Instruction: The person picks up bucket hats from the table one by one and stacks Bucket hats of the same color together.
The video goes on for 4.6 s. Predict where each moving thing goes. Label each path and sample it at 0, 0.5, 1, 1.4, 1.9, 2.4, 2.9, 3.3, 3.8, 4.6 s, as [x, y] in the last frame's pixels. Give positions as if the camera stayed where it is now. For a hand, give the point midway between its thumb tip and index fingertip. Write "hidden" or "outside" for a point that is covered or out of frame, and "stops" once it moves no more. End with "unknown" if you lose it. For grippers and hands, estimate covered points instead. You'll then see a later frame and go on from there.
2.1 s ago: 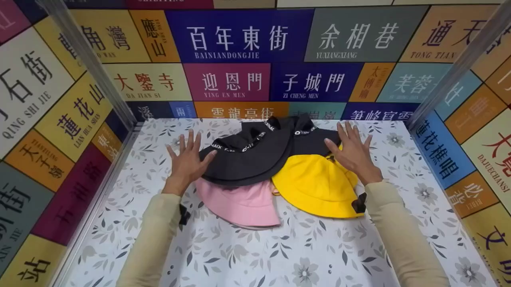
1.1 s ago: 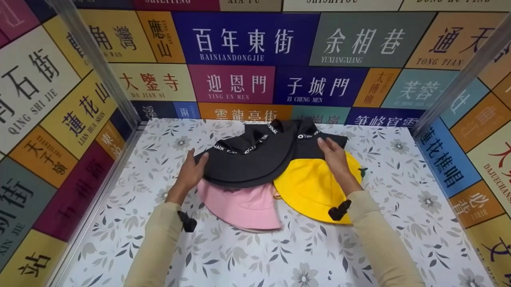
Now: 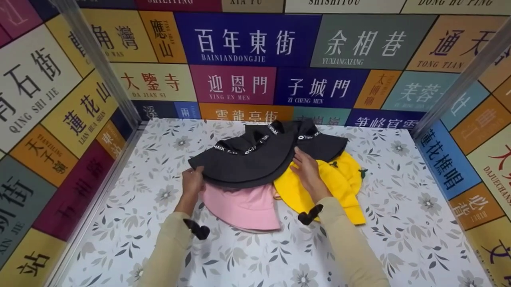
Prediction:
black bucket hat with white lettering: [246, 158] [243, 156] [242, 157] [242, 165] [242, 175] [240, 186] [239, 188] [238, 190] stops
left hand: [203, 164] [219, 163] [223, 162] [216, 165] [213, 169] [203, 168] [200, 169] [199, 169] [197, 172] [197, 173]
right hand: [302, 146] [298, 152] [290, 153] [300, 150] [303, 152] [301, 164] [300, 171] [303, 172] [310, 168] [329, 155]

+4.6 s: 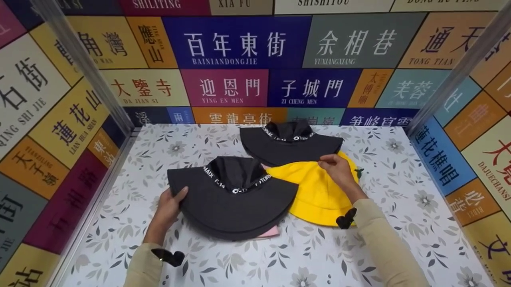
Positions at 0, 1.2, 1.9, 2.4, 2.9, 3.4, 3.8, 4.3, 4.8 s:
black bucket hat with white lettering: [291, 143] [291, 143] [291, 144] [297, 143] [295, 143] [289, 144] [292, 132] [294, 125] [285, 130]
right hand: [325, 156] [335, 150] [334, 148] [339, 144] [343, 144] [337, 143] [338, 130] [337, 127] [333, 131]

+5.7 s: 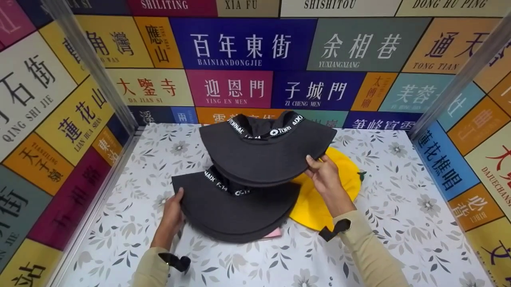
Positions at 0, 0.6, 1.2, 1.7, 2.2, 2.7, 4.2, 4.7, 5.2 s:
black bucket hat with white lettering: [236, 207] [234, 220] [235, 231] [236, 233] [236, 233] [236, 233] [237, 234] [241, 233] [239, 231]
black bucket hat with white lettering: [267, 148] [248, 166] [239, 185] [236, 192] [237, 195] [236, 195] [237, 195] [241, 193] [239, 191]
left hand: [188, 184] [183, 180] [181, 180] [192, 182] [196, 184] [196, 188] [212, 206] [215, 205] [215, 202]
right hand: [314, 148] [299, 165] [290, 179] [289, 187] [293, 193] [297, 191] [300, 189] stops

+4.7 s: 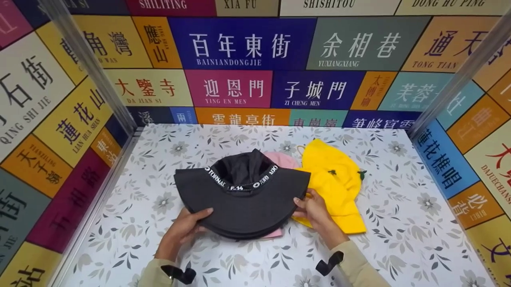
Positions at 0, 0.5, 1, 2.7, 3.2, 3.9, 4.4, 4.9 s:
black bucket hat with white lettering: [242, 234] [240, 231] [234, 229] hidden hidden [153, 215] [160, 213] [164, 212]
black bucket hat with white lettering: [242, 194] [240, 191] [234, 188] hidden hidden [135, 186] [141, 187] [143, 188]
yellow bucket hat with green sprout: [331, 199] [331, 199] [331, 199] [331, 199] [331, 199] [313, 196] stops
right hand: [301, 190] [300, 186] [298, 187] [347, 191] [357, 195] [355, 201] [354, 203] [354, 207]

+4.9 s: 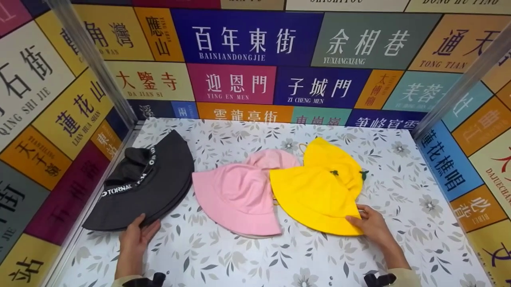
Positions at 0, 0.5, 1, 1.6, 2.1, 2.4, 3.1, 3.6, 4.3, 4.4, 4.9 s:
yellow bucket hat with green sprout: [317, 199] [317, 196] [319, 193] [318, 189] [307, 186] [297, 189] [285, 202] [281, 200] [273, 195] [272, 196] [269, 201]
left hand: [148, 210] [168, 211] [198, 205] [221, 189] [240, 173] [251, 165] [265, 187] [255, 181] [238, 181] [240, 184] [239, 193]
right hand: [355, 207] [359, 200] [361, 191] [354, 184] [342, 178] [337, 181] [332, 189] [330, 191] [323, 193] [321, 193] [317, 197]

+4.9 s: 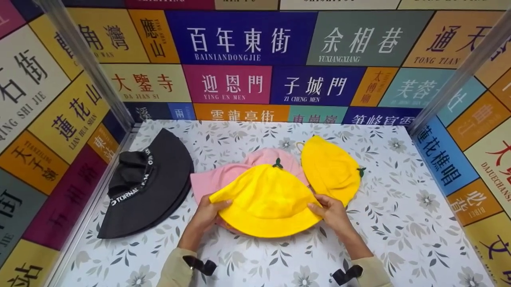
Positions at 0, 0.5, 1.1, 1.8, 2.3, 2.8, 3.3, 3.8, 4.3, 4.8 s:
yellow bucket hat with green sprout: [331, 171] [331, 171] [331, 171] [331, 171] [330, 173] [330, 174] [333, 174] [334, 169] [337, 167] [342, 169]
left hand: [238, 193] [232, 194] [229, 192] [227, 191] [227, 191] [227, 192] [229, 191] [227, 190] stops
right hand: [315, 195] [317, 196] [336, 190] [357, 192] [351, 194] [347, 198] [350, 193] [359, 186] [361, 177] [368, 171]

